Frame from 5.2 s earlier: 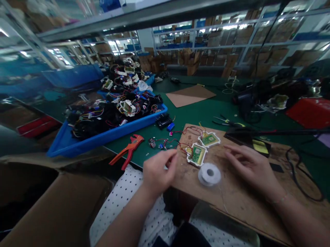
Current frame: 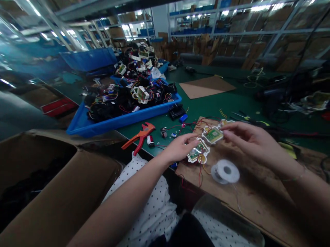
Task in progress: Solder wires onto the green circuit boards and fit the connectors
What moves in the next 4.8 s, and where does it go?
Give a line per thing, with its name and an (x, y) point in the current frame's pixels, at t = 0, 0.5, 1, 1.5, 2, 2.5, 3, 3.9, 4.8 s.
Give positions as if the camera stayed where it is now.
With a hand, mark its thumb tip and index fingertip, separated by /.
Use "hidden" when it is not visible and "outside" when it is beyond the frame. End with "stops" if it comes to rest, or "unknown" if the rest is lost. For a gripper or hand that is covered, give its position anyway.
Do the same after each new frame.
left hand: (199, 141)/(201, 137) (190, 146)/(192, 142) (193, 151)/(194, 143) (195, 144)/(195, 145) (196, 144)/(191, 148) (195, 142)/(190, 146) (196, 139)/(191, 145) (186, 145)/(183, 147) (196, 146)/(196, 135)
right hand: (223, 135)/(220, 131) (206, 158)/(196, 154) (198, 147)/(197, 147) (198, 148)/(194, 144) (198, 147)/(197, 151) (197, 147)/(198, 150) (200, 145)/(202, 148) (201, 148)/(202, 152) (200, 139)/(200, 142)

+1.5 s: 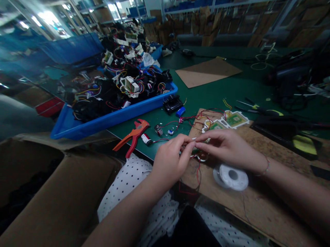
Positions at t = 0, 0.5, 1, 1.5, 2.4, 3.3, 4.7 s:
left hand: (194, 145)/(193, 146) (194, 145)/(190, 149) (194, 142)/(188, 146) (195, 138)/(190, 145) (183, 146)/(180, 148) (195, 147)/(195, 133) (200, 153)/(197, 133)
right hand: (197, 150)/(193, 144) (197, 150)/(196, 153) (196, 149)/(198, 152) (199, 147)/(202, 149) (200, 149)/(203, 153) (199, 139)/(200, 141) (201, 139)/(197, 140)

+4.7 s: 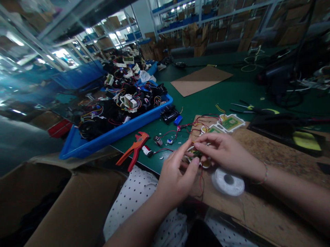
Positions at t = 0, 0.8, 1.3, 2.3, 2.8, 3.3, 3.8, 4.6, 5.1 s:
green circuit board in white housing with wires: (195, 155) (193, 157) (193, 155) (191, 157) (192, 151) (191, 149) (191, 149) (189, 157) (191, 159)
orange and red wire stripper: (137, 146) (137, 146) (137, 146) (117, 149) (175, 178) (177, 175) (180, 178) (164, 174) (159, 183)
left hand: (196, 161)/(192, 140) (190, 152)/(191, 154) (189, 152)/(189, 159) (133, 173)/(132, 156) (175, 217)/(194, 197) (178, 208)/(189, 200) (183, 212)/(191, 203) (176, 220)/(185, 193) (169, 241)/(184, 200)
right hand: (195, 147)/(193, 148) (194, 157)/(191, 155) (196, 160)/(187, 158) (195, 156)/(196, 159) (197, 159)/(191, 158) (198, 160)/(191, 157) (200, 159)/(192, 157) (194, 154)/(197, 156) (197, 151)/(200, 152)

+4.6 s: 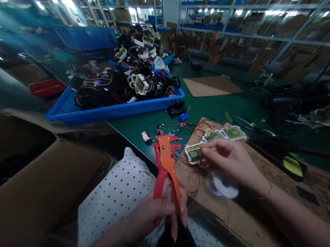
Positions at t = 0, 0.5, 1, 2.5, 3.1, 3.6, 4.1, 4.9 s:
green circuit board in white housing with wires: (195, 152) (195, 153) (196, 153) (201, 156) (202, 157) (201, 157) (202, 157) (198, 150)
orange and red wire stripper: (167, 163) (163, 170) (175, 174) (184, 171) (182, 171) (182, 170) (181, 171) (130, 143)
left hand: (173, 208)/(183, 185) (164, 227)/(183, 191) (177, 235)/(193, 198) (186, 209)/(201, 190) (181, 200)/(193, 199) (182, 204)/(193, 199) (181, 206)/(190, 203) (144, 172)/(152, 151)
right hand: (202, 151)/(202, 154) (206, 148)/(206, 151) (208, 149)/(209, 148) (203, 155)/(205, 155) (203, 156)/(204, 158) (203, 157)/(203, 158) (203, 157)/(202, 158) (214, 139)/(211, 139)

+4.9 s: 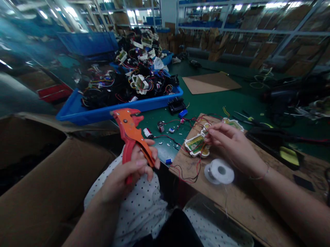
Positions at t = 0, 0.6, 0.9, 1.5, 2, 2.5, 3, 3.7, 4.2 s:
orange and red wire stripper: (132, 134) (140, 120) stops
small blue and white connector: (169, 162) (169, 162) (169, 162) (170, 162) (163, 157) (170, 156) (179, 152) (178, 146) (179, 145)
left hand: (145, 160)/(153, 143) (136, 129)/(132, 115) (165, 168)/(168, 158) (166, 166)/(169, 161) (162, 159)/(164, 156) (175, 142)/(173, 145) (168, 149)/(174, 139) (173, 144)/(175, 148) (178, 149)/(177, 143)
right hand: (209, 130)/(207, 131) (216, 132)/(217, 125) (208, 163)/(206, 148) (171, 172)/(171, 158) (186, 153)/(182, 143) (181, 163)/(173, 150) (181, 153)/(188, 165) (178, 151)/(174, 147) (177, 147)/(174, 147)

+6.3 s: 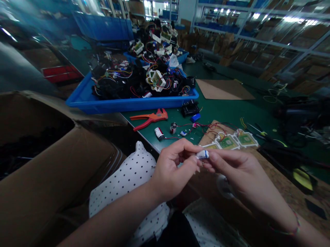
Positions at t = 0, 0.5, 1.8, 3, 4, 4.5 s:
left hand: (197, 158)/(203, 155) (205, 157)/(203, 156) (197, 157)/(202, 156) (204, 158)/(198, 157) (204, 158)/(197, 158) (203, 158)/(196, 159)
right hand: (205, 156)/(198, 158) (205, 160)/(197, 151) (204, 161)/(196, 151) (206, 161)/(197, 151) (208, 163)/(201, 152) (209, 164)/(199, 154)

